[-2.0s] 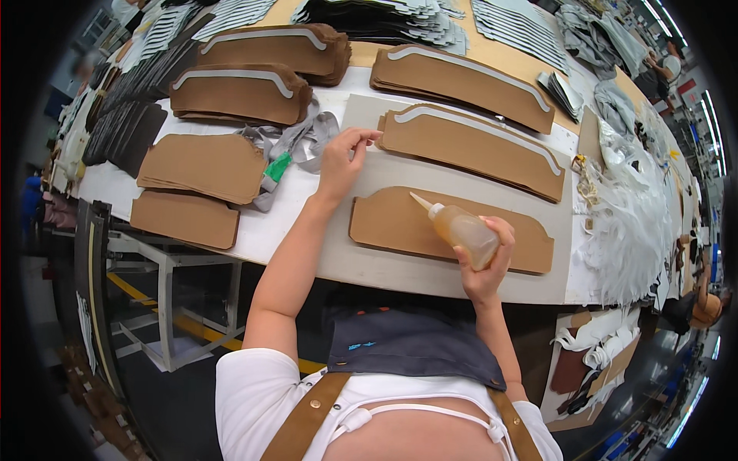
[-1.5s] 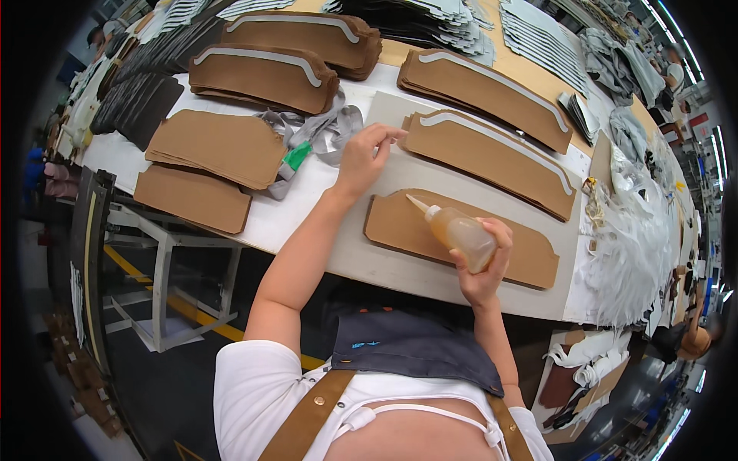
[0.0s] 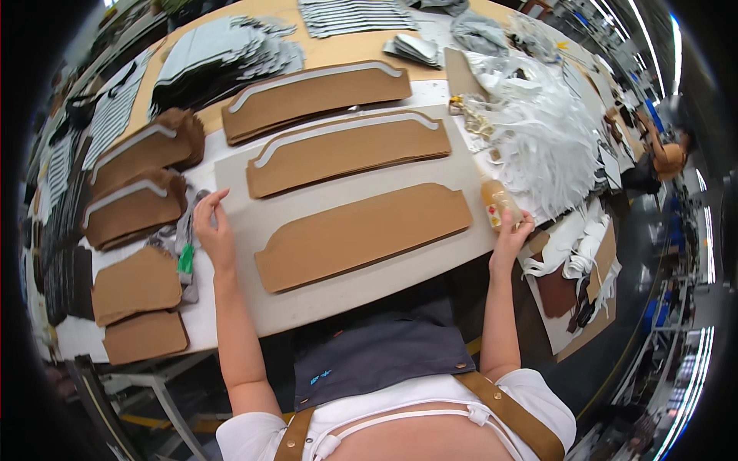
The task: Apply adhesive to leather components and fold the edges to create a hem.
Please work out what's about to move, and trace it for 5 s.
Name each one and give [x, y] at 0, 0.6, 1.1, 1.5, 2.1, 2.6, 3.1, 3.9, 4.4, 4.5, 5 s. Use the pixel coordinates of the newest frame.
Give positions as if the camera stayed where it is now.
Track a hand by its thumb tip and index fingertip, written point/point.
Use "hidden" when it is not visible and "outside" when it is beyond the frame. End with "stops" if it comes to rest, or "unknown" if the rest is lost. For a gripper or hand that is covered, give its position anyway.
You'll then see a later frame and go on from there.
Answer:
white curved reinforcement strip: hidden hidden [490, 208] [379, 262] [355, 211] [354, 210] [354, 211] [361, 209] stops
left hand: [217, 204]/[224, 193] [213, 203]/[221, 197] [246, 198]/[250, 184] [362, 273]/[354, 281] [323, 217]/[309, 222] [325, 215]/[310, 220] [325, 214]/[310, 219] [326, 225]/[363, 209] [326, 226]/[362, 209] [325, 226]/[362, 210] [344, 219]/[358, 190]
right hand: [508, 210]/[519, 210] [548, 139]/[552, 135] [521, 205]/[521, 203] [402, 256]/[401, 249] [386, 200]/[399, 202] [387, 198]/[399, 198] [387, 198]/[399, 199] [424, 189]/[431, 175] stops

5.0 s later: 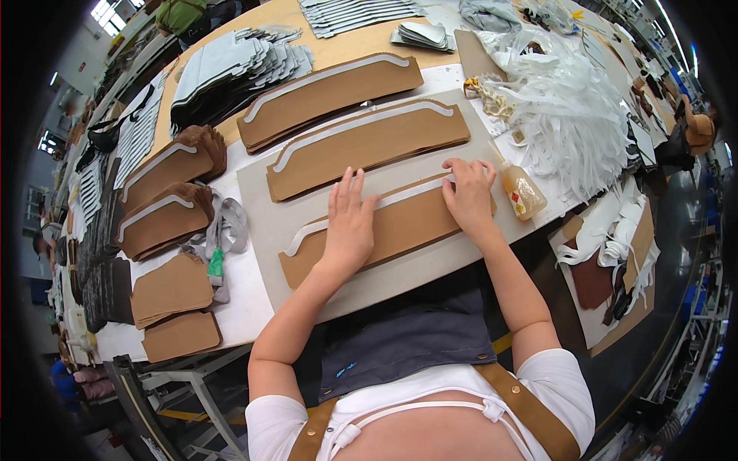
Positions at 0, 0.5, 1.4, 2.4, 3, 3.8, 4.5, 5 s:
white curved reinforcement strip: [382, 202] [372, 208] [383, 201] [386, 200] [372, 206] [372, 206] [369, 208] [366, 209]
left hand: [365, 216]/[375, 185] [435, 230]/[417, 185] [459, 212]/[457, 184] [464, 220]/[458, 186] [314, 232]/[301, 227] [315, 225]/[303, 227] [312, 226]/[301, 230] [300, 238]/[289, 244]
right hand: [448, 181]/[448, 167] [458, 180]/[467, 158] [476, 186]/[481, 165] [480, 202]/[481, 187] [391, 225]/[381, 209] [360, 239]/[349, 226] [343, 245]/[329, 233] [329, 255]/[314, 242]

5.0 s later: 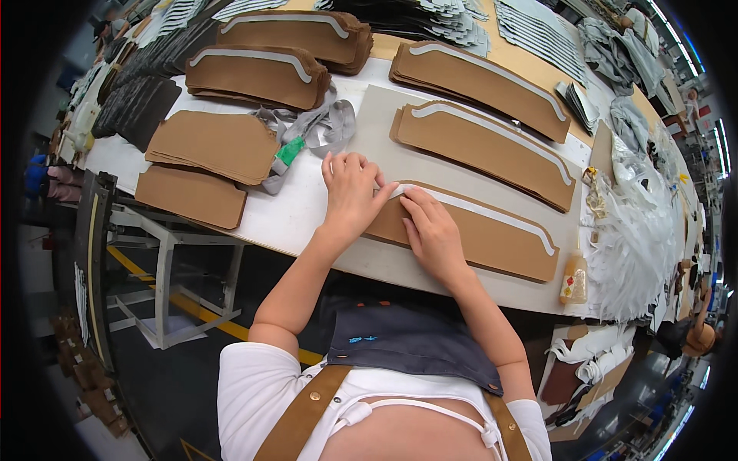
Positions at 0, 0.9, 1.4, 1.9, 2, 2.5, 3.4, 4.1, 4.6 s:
left hand: [391, 186]/[377, 184] [390, 190]/[378, 187] [372, 188]/[365, 179] [373, 197]/[366, 184] [375, 197]/[367, 184] [373, 197]/[368, 184] [431, 234]/[420, 185] [387, 240]/[369, 191] [428, 256]/[441, 235]
right hand: [409, 220]/[406, 200] [422, 221]/[420, 202] [402, 223]/[399, 201] [394, 227]/[391, 202] [394, 227]/[391, 201] [392, 224]/[386, 196] [461, 247]/[501, 211] [519, 279]/[537, 263] [513, 271]/[522, 264]

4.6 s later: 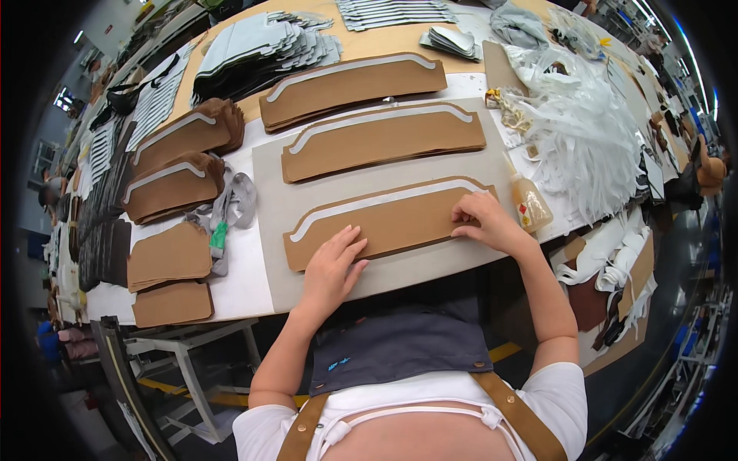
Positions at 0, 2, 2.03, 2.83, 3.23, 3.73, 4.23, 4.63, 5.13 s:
clear glue squeeze bottle: [529, 203] [529, 203] [529, 203] [529, 203] [529, 203] [532, 201] [542, 223] stops
white curved reinforcement strip: [386, 197] [394, 192] [394, 191] [376, 117] stops
long brown leather panel: [392, 222] [400, 204] [400, 202] [380, 138] stops
left hand: [364, 262]/[363, 239] [353, 227]/[351, 221] [349, 225]/[349, 218] [304, 177]/[323, 152] [314, 180]/[298, 150] [288, 173]/[274, 155] [268, 173]/[272, 163] [270, 174]/[276, 165] [271, 174]/[278, 166]
right hand: [458, 232]/[461, 221] [458, 205]/[463, 201] [462, 200]/[466, 196] [452, 144]/[448, 141] [485, 167]/[490, 156] [524, 207]/[548, 203] [554, 227]/[564, 217] [543, 230]/[565, 220] [544, 227]/[564, 220]

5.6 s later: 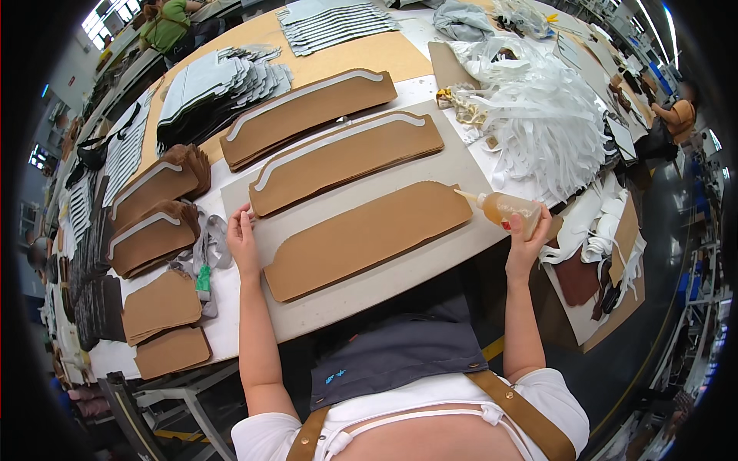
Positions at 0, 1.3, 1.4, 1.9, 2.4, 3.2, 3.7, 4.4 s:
clear glue squeeze bottle: [510, 212] [490, 208] [487, 206] [490, 200] stops
right hand: [515, 214]/[534, 202] [495, 214]/[517, 197] [489, 213]/[515, 196] [510, 202]/[511, 192] [520, 199]/[510, 190] stops

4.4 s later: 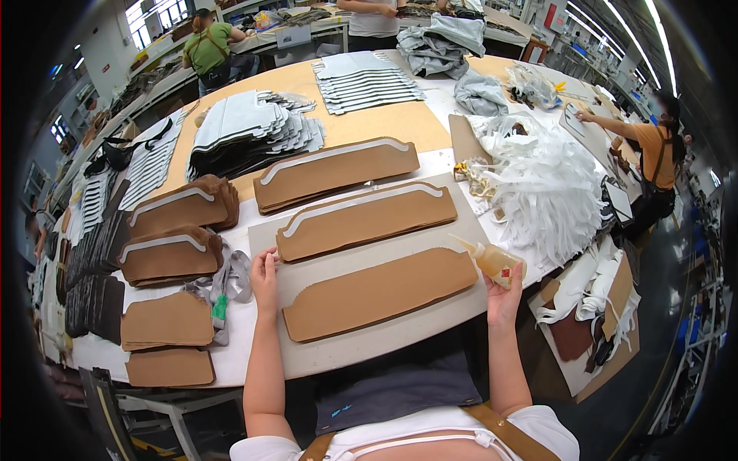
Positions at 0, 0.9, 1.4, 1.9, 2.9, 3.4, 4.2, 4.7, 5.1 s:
left hand: [268, 254]/[275, 248] [267, 255]/[274, 250] [267, 256]/[274, 250] [267, 255]/[274, 249] [262, 254]/[271, 249] [255, 255]/[263, 247] [232, 273]/[224, 259] [227, 278]/[218, 265] [221, 278]/[212, 266]

